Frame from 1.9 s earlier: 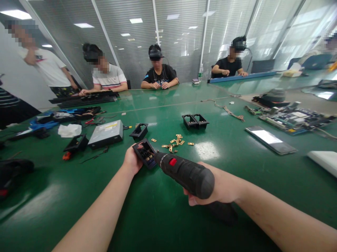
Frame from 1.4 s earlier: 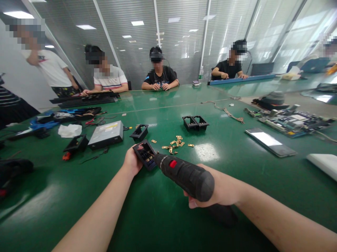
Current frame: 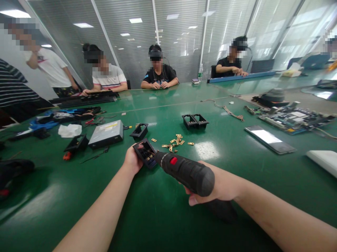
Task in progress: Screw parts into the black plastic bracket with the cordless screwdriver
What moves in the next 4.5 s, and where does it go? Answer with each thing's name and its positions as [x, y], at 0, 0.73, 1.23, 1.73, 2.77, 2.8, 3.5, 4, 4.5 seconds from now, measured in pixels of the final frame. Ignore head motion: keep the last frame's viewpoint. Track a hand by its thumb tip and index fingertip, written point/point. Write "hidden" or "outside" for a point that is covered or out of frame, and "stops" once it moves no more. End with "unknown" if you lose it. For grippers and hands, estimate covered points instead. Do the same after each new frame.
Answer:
black cordless screwdriver: [189, 173] [189, 173] [189, 173] [189, 173] [185, 175] [185, 175] [195, 161] [197, 155] [197, 156]
black plastic bracket with brass parts: [146, 153] [146, 154] [146, 153] [146, 153] [145, 151] [145, 151] [150, 149] [148, 148] [143, 143]
right hand: [192, 212]/[185, 189] [192, 212]/[185, 189] [192, 213]/[183, 188] [190, 210]/[185, 191] [191, 210]/[188, 190] [191, 209]/[188, 190] [197, 187]/[178, 158] [195, 181]/[181, 162] [192, 180]/[182, 168]

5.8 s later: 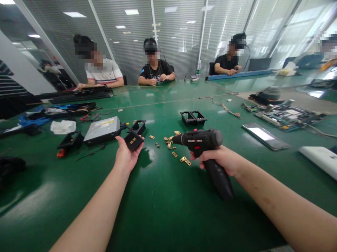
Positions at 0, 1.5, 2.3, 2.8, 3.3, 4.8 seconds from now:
black cordless screwdriver: [202, 142] [195, 159] [195, 159] [192, 163] [190, 174] [189, 177]
black plastic bracket with brass parts: [134, 141] hidden [141, 146] [144, 148] stops
right hand: [200, 160]/[191, 153] [199, 185]/[186, 172] [198, 185]/[182, 168] [195, 187]/[180, 171] [189, 199]/[185, 181] [190, 220]/[172, 189]

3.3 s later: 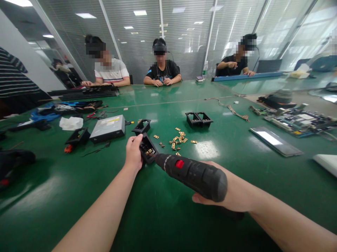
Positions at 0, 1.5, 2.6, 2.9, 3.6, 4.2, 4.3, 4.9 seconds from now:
black cordless screwdriver: [196, 177] [195, 180] [191, 180] [184, 183] [187, 181] [188, 182] [186, 184] [190, 183]
left hand: [142, 134]/[141, 139] [148, 136]/[146, 137] stops
right hand: [195, 203]/[191, 184] [196, 225]/[177, 191] [195, 227]/[174, 194] [197, 240]/[184, 207] [198, 233]/[187, 205] [198, 236]/[182, 200] [198, 238]/[183, 203] [201, 238]/[189, 207]

